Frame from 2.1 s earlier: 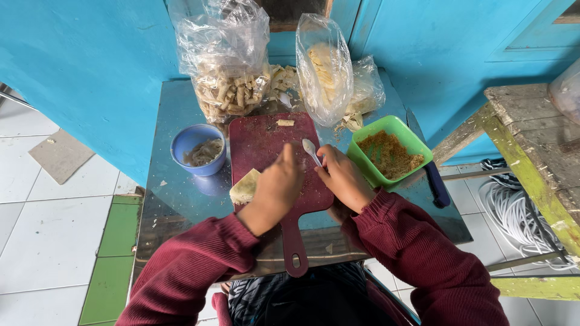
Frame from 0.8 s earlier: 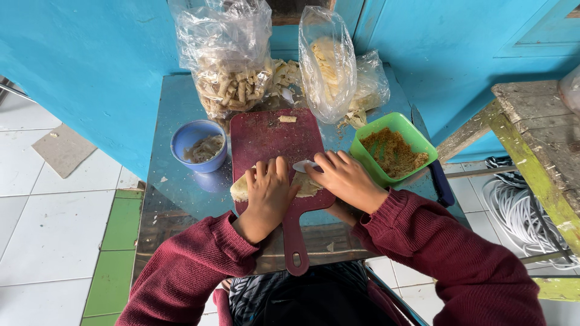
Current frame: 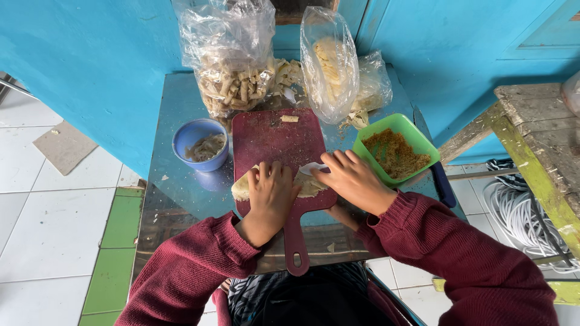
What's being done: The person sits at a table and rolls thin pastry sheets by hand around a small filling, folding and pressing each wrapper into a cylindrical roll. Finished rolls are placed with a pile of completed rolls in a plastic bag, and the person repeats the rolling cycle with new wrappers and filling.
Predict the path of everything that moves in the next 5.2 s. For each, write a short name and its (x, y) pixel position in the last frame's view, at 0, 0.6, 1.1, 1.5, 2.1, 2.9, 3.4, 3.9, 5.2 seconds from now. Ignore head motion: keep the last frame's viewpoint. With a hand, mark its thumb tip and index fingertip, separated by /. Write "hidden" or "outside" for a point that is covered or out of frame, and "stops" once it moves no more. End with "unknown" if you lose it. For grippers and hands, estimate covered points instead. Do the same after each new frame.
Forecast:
white plastic spoon: (314, 168) (318, 142) (322, 146) stops
left hand: (298, 187)/(286, 176) (300, 188)/(289, 178) (290, 190)/(285, 181) (295, 188)/(285, 180) (303, 185)/(293, 174) (295, 188)/(290, 176) (307, 193)/(292, 178) (306, 191)/(294, 174) (305, 186)/(300, 178)
right hand: (329, 175)/(313, 166) (329, 157)/(321, 147) (393, 165)/(399, 167) (386, 173)/(389, 164) (386, 168)/(385, 164) (342, 163)/(344, 162) (309, 190)/(305, 183) (318, 184)/(307, 181) (325, 182)/(331, 176)

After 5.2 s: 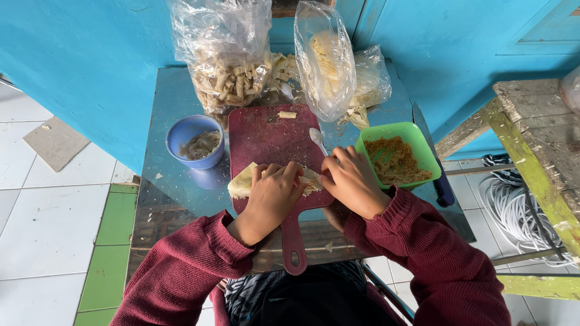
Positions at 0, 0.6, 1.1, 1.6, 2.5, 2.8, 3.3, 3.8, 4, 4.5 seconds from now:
thin pastry wrapper: (310, 181) (307, 184) (307, 184) (305, 183) (303, 176) (300, 174) (301, 175) (300, 173) (299, 175) (298, 168)
left hand: (302, 183)/(298, 175) (304, 185)/(298, 175) (305, 187)/(298, 178) (301, 181)/(296, 179) (294, 187)/(294, 180) (298, 187)/(295, 177) (294, 184)/(296, 177) (296, 176)/(294, 172) stops
right hand: (323, 178)/(329, 172) (311, 178)/(311, 170) (313, 178)/(310, 176) (314, 185)/(310, 179) (309, 200)/(306, 186) (308, 181)/(306, 177) (311, 188)/(304, 181) (307, 178)/(307, 174) stops

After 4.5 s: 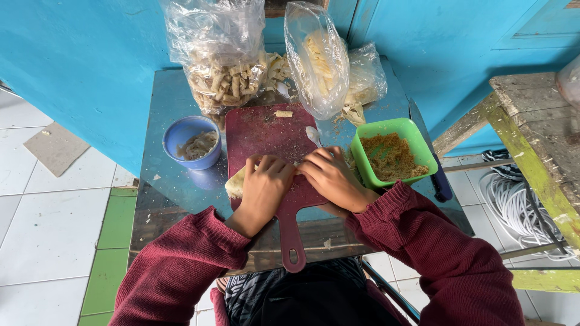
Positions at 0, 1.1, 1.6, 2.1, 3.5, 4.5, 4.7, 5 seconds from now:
stack of triangular pastry sheets: (235, 184) (265, 181) (264, 184) (310, 173) (319, 169) (301, 162) (296, 160) (289, 154)
thin pastry wrapper: (296, 167) (293, 158) (280, 135) stops
left hand: (292, 173)/(290, 169) (254, 170)/(257, 162) (265, 182)/(253, 150) (244, 182)/(254, 155) (238, 184)/(244, 145) (273, 154)/(276, 137) (278, 161)/(291, 149) (275, 157)/(285, 144)
right hand: (304, 174)/(301, 170) (301, 161)/(301, 156) (267, 186)/(257, 156) (310, 168)/(319, 157) (322, 159)/(322, 151) (307, 146)/(299, 140) (301, 146)/(296, 130) (294, 162)/(294, 152)

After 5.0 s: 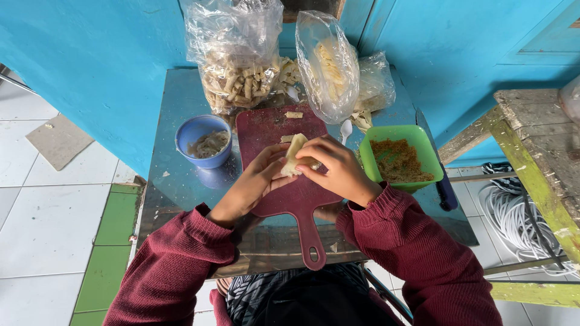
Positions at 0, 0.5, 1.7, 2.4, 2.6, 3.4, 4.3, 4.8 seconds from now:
white plastic spoon: (346, 132) (346, 132) (346, 132) (346, 132) (346, 131) (347, 128) (317, 160) (312, 159)
stack of triangular pastry sheets: (296, 157) (295, 157) (293, 160) (290, 168) (279, 169) (261, 164) stops
thin pastry wrapper: hidden hidden hidden (305, 156) (322, 144) (315, 178) stops
left hand: (281, 159)/(292, 147) (280, 159)/(291, 147) (290, 169)/(288, 151) (284, 167)/(282, 154) (266, 168)/(263, 158) (289, 184)/(297, 168) (295, 195)/(299, 189) (297, 202)/(308, 185)
right hand: (300, 165)/(301, 156) (303, 160)/(300, 155) (296, 165)/(298, 160) (314, 147)/(309, 146) (344, 124)/(338, 127) (349, 147)/(346, 134) (336, 164)/(331, 155) (325, 167)/(319, 159)

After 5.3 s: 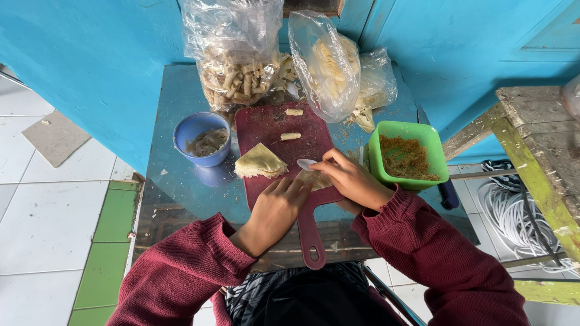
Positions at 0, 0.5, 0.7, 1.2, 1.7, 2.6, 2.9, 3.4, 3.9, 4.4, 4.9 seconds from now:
white plastic spoon: (308, 165) (313, 171) (310, 172) (316, 173) (311, 170) (306, 165) (313, 157) (328, 149) stops
green plastic tub of filling: (408, 155) (408, 155) (408, 155) (408, 155) (408, 155) (408, 155) (408, 155) (408, 155) (377, 142) (380, 143) (383, 143)
left hand: (297, 201)/(307, 184) (299, 202)/(306, 187) (299, 203)/(307, 186) (299, 202)/(308, 184) (301, 202)/(309, 186) (300, 203)/(308, 187) (298, 203)/(307, 185) (297, 200)/(302, 187) (290, 195)/(294, 181) (289, 191)/(291, 177) (300, 184)/(292, 178)
right hand: (328, 176)/(312, 167) (330, 178)/(318, 172) (331, 176)/(318, 174) (335, 174)/(324, 173) (331, 180)/(318, 174) (324, 172)/(312, 166) (332, 172)/(317, 160) (365, 141)/(368, 142) (369, 134)/(365, 132) (377, 152)/(379, 153) (372, 147)/(373, 146)

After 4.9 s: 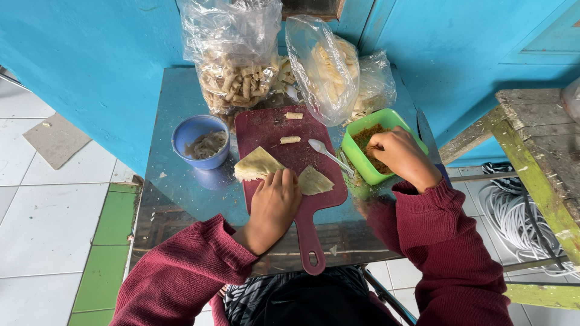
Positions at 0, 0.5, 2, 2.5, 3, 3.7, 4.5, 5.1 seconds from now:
left hand: (299, 187)/(292, 181) (307, 192)/(296, 170) (305, 180)/(299, 172) (311, 188)/(307, 175) (306, 196)/(304, 183) (310, 188)/(303, 180) (307, 184)/(305, 175) (305, 179)/(305, 172)
right hand: (372, 150)/(372, 148) (315, 173)/(318, 171) (326, 185)/(332, 178) (319, 183)/(320, 176) (324, 196)/(315, 187) (318, 183)/(316, 179) (317, 187)/(315, 180) (317, 181)/(316, 174)

